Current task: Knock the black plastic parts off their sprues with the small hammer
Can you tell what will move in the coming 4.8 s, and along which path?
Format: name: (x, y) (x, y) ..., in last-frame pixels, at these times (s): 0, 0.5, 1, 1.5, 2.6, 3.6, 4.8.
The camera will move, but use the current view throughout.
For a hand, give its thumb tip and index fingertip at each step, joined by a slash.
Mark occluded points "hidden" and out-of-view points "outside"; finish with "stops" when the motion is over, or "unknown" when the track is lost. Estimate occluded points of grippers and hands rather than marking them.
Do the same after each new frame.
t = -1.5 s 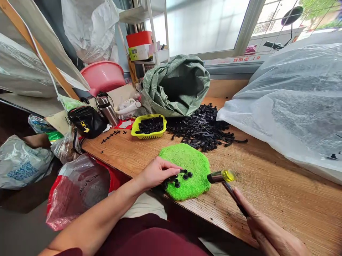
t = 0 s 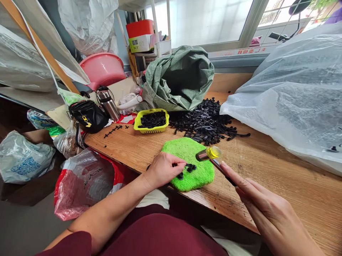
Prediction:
small hammer with yellow and black tips: (217, 165) (221, 166) (219, 167) (211, 165) (216, 166) (207, 168) (240, 174)
black plastic sprue with round parts: (185, 169) (185, 167) (186, 168) (187, 166) (186, 166) (185, 167) (189, 149)
left hand: (183, 165)/(186, 167) (182, 163)/(185, 165) (183, 165)/(185, 169) (183, 165)/(184, 170) (182, 161)/(182, 169) (183, 164)/(179, 174) (192, 151)/(189, 146)
right hand: (241, 189)/(224, 164) (246, 191)/(230, 166) (244, 191)/(227, 166) (240, 190)/(218, 165) (240, 188)/(222, 164) (234, 183)/(211, 164) (248, 191)/(237, 174)

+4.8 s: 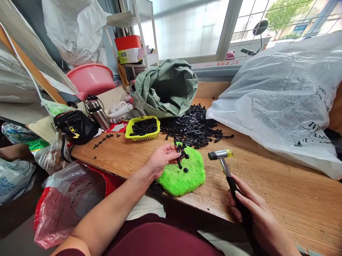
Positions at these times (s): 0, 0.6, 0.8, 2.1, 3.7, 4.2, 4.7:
small hammer with yellow and black tips: (227, 173) (222, 172) (221, 172) (201, 164) hidden hidden (208, 167)
black plastic sprue with round parts: (180, 153) (180, 156) (179, 157) (179, 156) (168, 162) (167, 164) (179, 173)
left hand: (183, 155)/(180, 151) (185, 158)/(180, 152) (185, 158)/(180, 152) (183, 158)/(178, 151) (166, 164)/(169, 152) (166, 165)/(173, 153) (185, 175)/(179, 164)
right hand: (235, 188)/(225, 173) (233, 189)/(220, 174) (232, 190)/(220, 174) (226, 184)/(206, 163) unknown

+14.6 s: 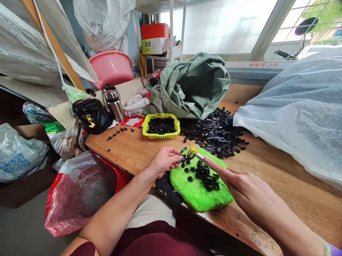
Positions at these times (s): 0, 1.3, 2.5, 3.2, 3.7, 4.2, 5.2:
small hammer with yellow and black tips: (202, 158) (203, 159) hidden (213, 170) (216, 156) (209, 160) (237, 185)
black plastic sprue with round parts: (185, 157) (186, 156) (185, 158) (184, 159) (183, 157) (183, 159) (181, 181)
left hand: (183, 158)/(180, 156) (186, 157)/(181, 155) (188, 160)/(181, 158) (188, 160)/(179, 158) (187, 160)/(177, 157) (187, 160)/(177, 157) (182, 174)/(184, 172)
right hand: (225, 173)/(204, 155) (232, 179)/(208, 156) unknown

